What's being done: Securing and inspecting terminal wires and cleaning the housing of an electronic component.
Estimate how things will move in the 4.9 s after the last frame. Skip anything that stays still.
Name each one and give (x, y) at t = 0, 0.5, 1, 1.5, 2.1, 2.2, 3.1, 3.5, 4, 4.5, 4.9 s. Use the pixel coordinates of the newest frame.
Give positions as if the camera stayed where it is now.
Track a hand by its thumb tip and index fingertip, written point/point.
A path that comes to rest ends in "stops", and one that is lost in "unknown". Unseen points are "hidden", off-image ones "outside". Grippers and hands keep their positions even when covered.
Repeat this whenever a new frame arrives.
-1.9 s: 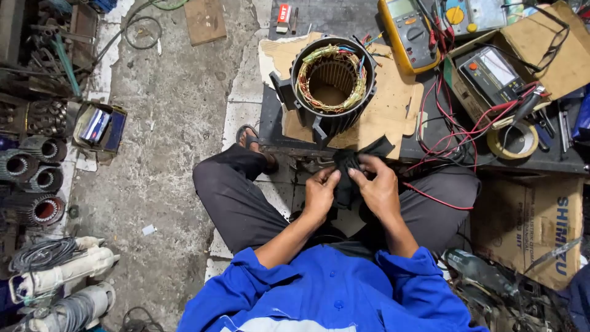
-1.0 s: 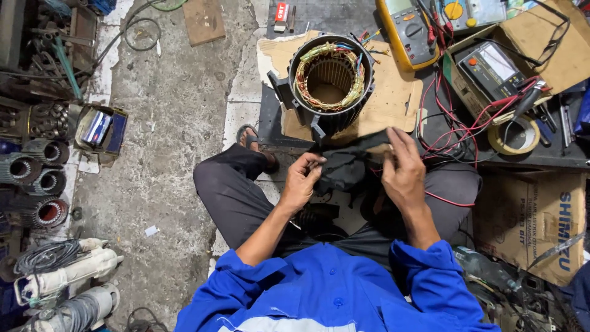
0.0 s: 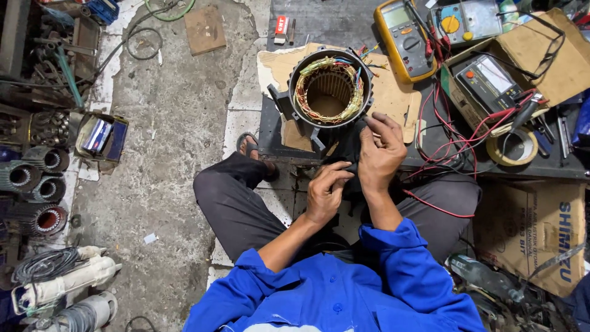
black cloth rag: (348, 148) (340, 148) (344, 144) (339, 144) (341, 144) (340, 144) (344, 157) (349, 172) (356, 180) (362, 173) (361, 168)
left hand: (345, 175)/(353, 175) (343, 172)/(351, 173) (347, 169)/(354, 170) (344, 168)/(349, 171) (342, 167)/(348, 164) (342, 168)/(349, 165) (342, 186)/(345, 187) (345, 197)/(346, 203) (339, 193)/(342, 203) (342, 187)/(348, 189) (342, 153)/(300, 128)
right hand: (365, 127)/(368, 118) (352, 132)/(355, 124) (358, 126)/(365, 122) (359, 126)/(361, 124) (359, 133)/(354, 127) (359, 133)/(355, 127) (354, 153)/(345, 148) (360, 166)/(362, 156) (372, 165)/(372, 159) (367, 157)/(373, 159) (373, 147)/(388, 143)

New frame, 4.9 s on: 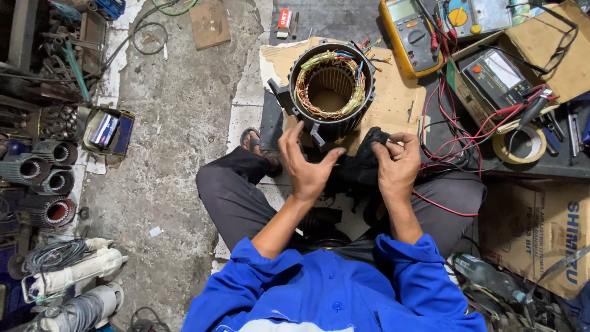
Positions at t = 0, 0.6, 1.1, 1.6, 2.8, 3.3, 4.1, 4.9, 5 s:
black cloth rag: (362, 164) (361, 167) (360, 166) (339, 162) (332, 150) (334, 165) (344, 182) (349, 183) (343, 184)
left hand: (342, 148)/(299, 123) (331, 139)/(296, 116) (309, 139)/(284, 103) (302, 143)/(279, 135) (342, 167)/(340, 166) (341, 179)/(340, 183) (322, 182)/(324, 186) (333, 179)/(340, 176) (329, 178)/(334, 175)
right hand: (375, 143)/(390, 139) (376, 139)/(383, 132) (374, 141)/(384, 134) (344, 131)/(347, 129) (342, 141)/(340, 126) (341, 153)/(334, 140) (358, 172)/(356, 172) (362, 159)/(371, 146) (363, 160)/(362, 149)

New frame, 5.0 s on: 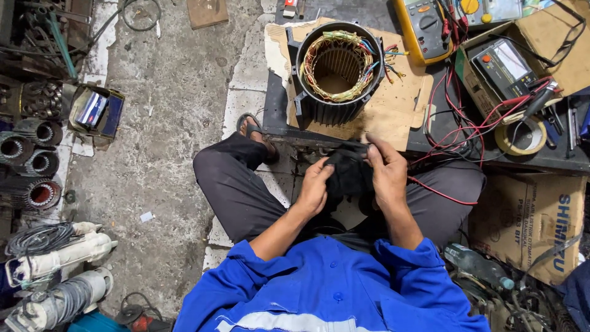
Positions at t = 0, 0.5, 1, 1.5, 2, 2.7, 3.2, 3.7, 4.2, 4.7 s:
black cloth rag: (348, 171) (337, 168) (347, 169) (339, 143) (329, 136) (328, 132) (328, 132) (329, 132) (327, 133) (327, 138)
left hand: (333, 164)/(339, 162) (318, 154)/(319, 161) (345, 179)/(344, 159) (341, 140)/(340, 132) (337, 130)/(336, 124) (340, 127)/(338, 122) (337, 128)/(337, 122) stops
right hand: (370, 146)/(370, 135) (369, 167)/(369, 162) (356, 166)/(351, 160) (347, 126)/(356, 117) (344, 115)/(339, 109) (345, 115)/(339, 109) (344, 112)/(341, 107) (343, 111)/(341, 109) (344, 110)/(339, 105) (340, 132)/(338, 113)

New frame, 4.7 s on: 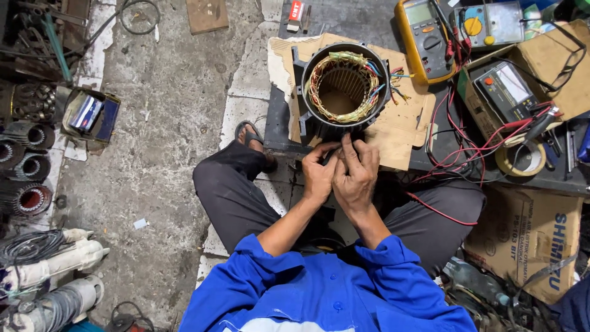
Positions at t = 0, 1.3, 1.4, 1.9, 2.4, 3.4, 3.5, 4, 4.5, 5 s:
black cloth rag: (332, 156) (352, 179) (353, 179) (350, 183) (357, 183) (362, 144) (364, 141) (349, 142) (354, 139) (357, 141)
left hand: (341, 148)/(341, 143) (345, 181)/(346, 175) (346, 180)/(347, 174) (345, 178)/(338, 172) (352, 170)/(346, 161) (356, 152)/(360, 142) (361, 150)/(363, 139) (348, 149)/(350, 140) stops
right hand: (346, 152)/(344, 133) (359, 181)/(357, 170) (360, 180)/(357, 170) (347, 197)/(353, 187) (368, 181)/(368, 177) (360, 139)/(365, 130) (368, 135)/(372, 128) (361, 138)/(362, 127) (361, 141)/(365, 129) (357, 143)/(360, 131)

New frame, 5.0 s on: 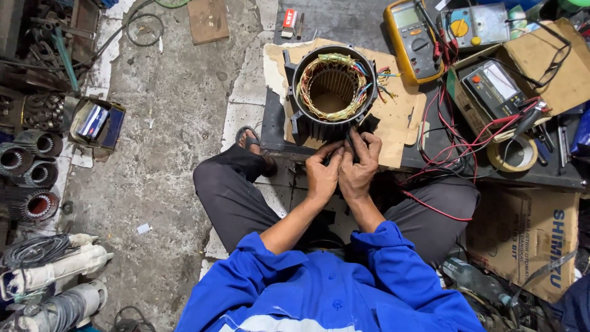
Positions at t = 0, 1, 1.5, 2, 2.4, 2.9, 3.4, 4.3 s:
black cloth rag: (348, 138) (350, 165) (359, 170) (349, 189) (337, 171) (334, 174) (336, 144) (341, 151)
left hand: (343, 149)/(344, 142) (343, 172)/(340, 163) (356, 185)/(349, 168) (341, 161)/(342, 153) (341, 139)/(343, 138) (340, 138)/(340, 136) (336, 145)/(335, 146) (331, 154)/(332, 155)
right hand: (348, 141)/(350, 128) (350, 166)/(351, 152) (370, 170)/(375, 169) (358, 162)/(359, 156) (346, 134)/(349, 129) (348, 132)/(345, 129) (339, 150)/(338, 134) (337, 155)/(341, 163)

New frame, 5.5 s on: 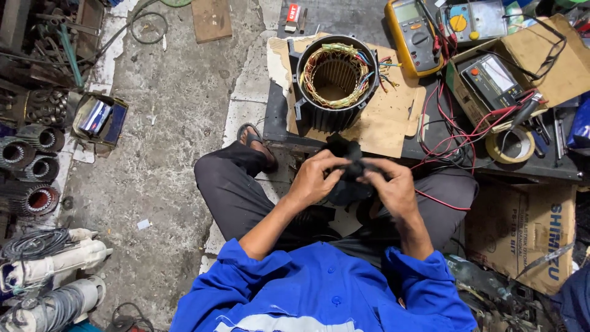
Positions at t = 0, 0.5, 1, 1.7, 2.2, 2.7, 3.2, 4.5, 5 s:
black cloth rag: (348, 172) (348, 164) (353, 122) (345, 131) (339, 143) (328, 124) (303, 110) (300, 132) (295, 143)
left hand: (339, 169)/(349, 159) (348, 166)/(338, 166) (345, 126)/(350, 127) (341, 134)/(338, 142) (322, 147)/(325, 133) (276, 130)/(284, 123) (294, 132)/(291, 128) (307, 144)/(305, 132) (297, 150)/(300, 145)
right hand: (362, 173)/(359, 158) (357, 169)/(356, 159) (360, 134)/(365, 112) (351, 134)/(345, 138) (354, 125)/(357, 116) (342, 124)/(340, 119) (302, 132)/(305, 117) (303, 144)/(306, 123) (309, 156)/(307, 142)

